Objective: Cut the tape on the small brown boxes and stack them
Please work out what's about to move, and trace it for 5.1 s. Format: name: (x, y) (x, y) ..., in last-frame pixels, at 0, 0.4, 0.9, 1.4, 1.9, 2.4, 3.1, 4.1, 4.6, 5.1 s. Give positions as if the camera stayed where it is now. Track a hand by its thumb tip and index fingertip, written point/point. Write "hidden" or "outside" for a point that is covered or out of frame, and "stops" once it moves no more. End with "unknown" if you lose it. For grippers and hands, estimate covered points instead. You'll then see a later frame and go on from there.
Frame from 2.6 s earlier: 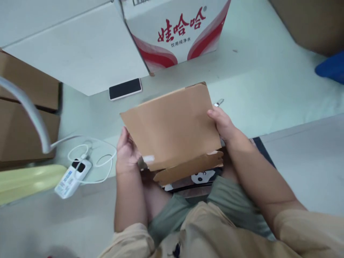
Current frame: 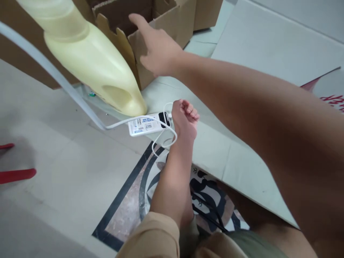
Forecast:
small brown cardboard box: (141, 39) (169, 41) (272, 165) (247, 155) (237, 154) (239, 103) (261, 139) (239, 137) (242, 139) (247, 139)
white utility knife: (294, 176) (294, 176) (294, 176) (294, 176) (294, 176) (294, 176) (294, 176) (286, 171) (334, 173) outside
left hand: (180, 96)/(185, 104) (183, 100)/(183, 112) (234, 95)/(234, 106) (290, 148)/(277, 136) (282, 138)/(273, 129) (245, 114)/(247, 118) (262, 148)/(261, 161) (313, 157)/(305, 144) (313, 158)/(307, 145) (312, 159)/(301, 144)
right hand: (151, 54)/(134, 22) (207, 47)/(207, 35) (341, 177)/outside (337, 182)/(335, 174) outside/(325, 175) outside/(334, 167) outside (295, 170)/(291, 173) outside outside

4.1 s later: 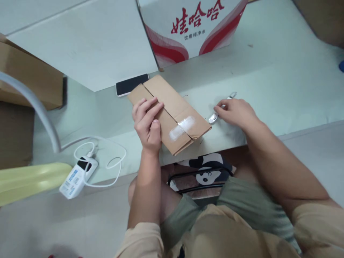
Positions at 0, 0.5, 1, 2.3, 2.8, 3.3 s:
small brown cardboard box: (171, 115) (175, 114) (174, 112) (172, 113) (164, 117) (167, 101)
white utility knife: (221, 108) (231, 89) (238, 150) (223, 95) (226, 94) (226, 100)
left hand: (157, 121)/(163, 104) (162, 119)/(166, 103) (161, 122)/(167, 104) (157, 122)/(162, 108) (144, 124)/(147, 111) (137, 117)/(144, 118)
right hand: (215, 109)/(217, 111) (220, 92)/(225, 82) (218, 145)/(210, 147) (207, 110)/(217, 87) (206, 122)/(202, 117) (194, 129)/(192, 101)

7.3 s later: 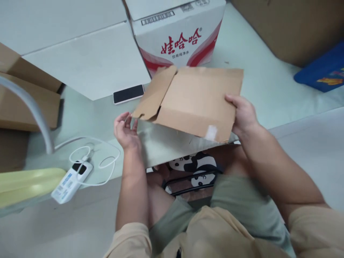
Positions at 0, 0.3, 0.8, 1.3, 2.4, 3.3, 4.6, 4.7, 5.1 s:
small brown cardboard box: hidden (283, 68) (229, 12) hidden hidden hidden hidden hidden hidden
small brown cardboard box: (30, 104) (30, 104) (30, 104) (30, 104) (22, 103) (168, 120) (162, 99) (162, 97) (178, 97)
white utility knife: hidden (207, 108) (207, 108) (189, 113) outside hidden (215, 118) (214, 119) (225, 122)
left hand: (122, 120)/(125, 116) (119, 121)/(125, 119) (122, 118)/(126, 119) (107, 135)/(100, 137) (75, 148)/(69, 155) (92, 129)/(106, 124) (125, 113)/(128, 110) (126, 113)/(130, 110) (158, 120)/(166, 124)

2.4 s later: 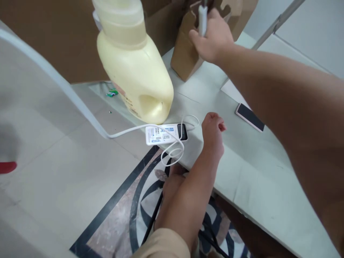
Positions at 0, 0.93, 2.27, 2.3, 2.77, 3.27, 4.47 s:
small brown cardboard box: (198, 39) (318, 192) (274, 145) (276, 144) (293, 162) (277, 174) (272, 172)
white utility knife: (203, 18) hidden outside outside outside outside outside
left hand: (222, 120)/(217, 122) (341, 164)/(333, 165) (289, 145)/(283, 141) (288, 146)/(282, 141) (293, 175)/(274, 174) outside/(343, 188) (339, 206)/(334, 202)

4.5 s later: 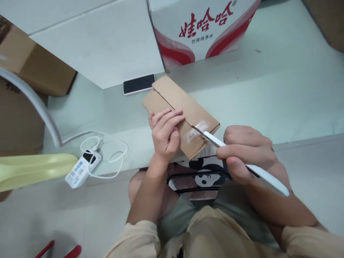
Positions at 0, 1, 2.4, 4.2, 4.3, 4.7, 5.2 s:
small brown cardboard box: (181, 117) (186, 118) (194, 100) (180, 110) (183, 115) (227, 93) outside
white utility knife: (239, 159) (275, 160) (227, 106) stops
left hand: (174, 127)/(185, 119) (172, 128)/(178, 119) (162, 127)/(162, 116) (127, 117)/(136, 115) (125, 116)/(136, 112) (137, 117)/(142, 119) (137, 113)/(143, 117)
right hand: (221, 155)/(220, 164) (276, 158)/(254, 170) (206, 126)/(207, 114) (225, 111)/(218, 112) (225, 113)/(220, 112) (275, 106)/(278, 112) (326, 16)/(334, 15)

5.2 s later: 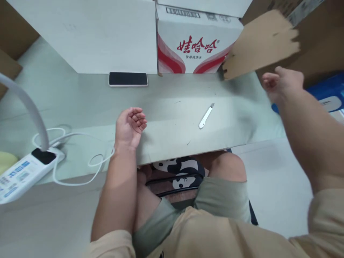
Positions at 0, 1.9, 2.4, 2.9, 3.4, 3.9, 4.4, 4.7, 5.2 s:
small brown cardboard box: (261, 44) (236, 55) stops
small brown cardboard box: (8, 72) (8, 72) (8, 72) (8, 72) outside (99, 67) (175, 119) (180, 125) (165, 106)
left hand: (132, 107)/(138, 111) (103, 109)/(108, 114) (92, 110)/(100, 114) (60, 119)/(60, 125) (54, 120)/(55, 123) (21, 129)/(31, 126) (131, 107)/(136, 106) (149, 105)/(152, 104) (121, 105)/(124, 103)

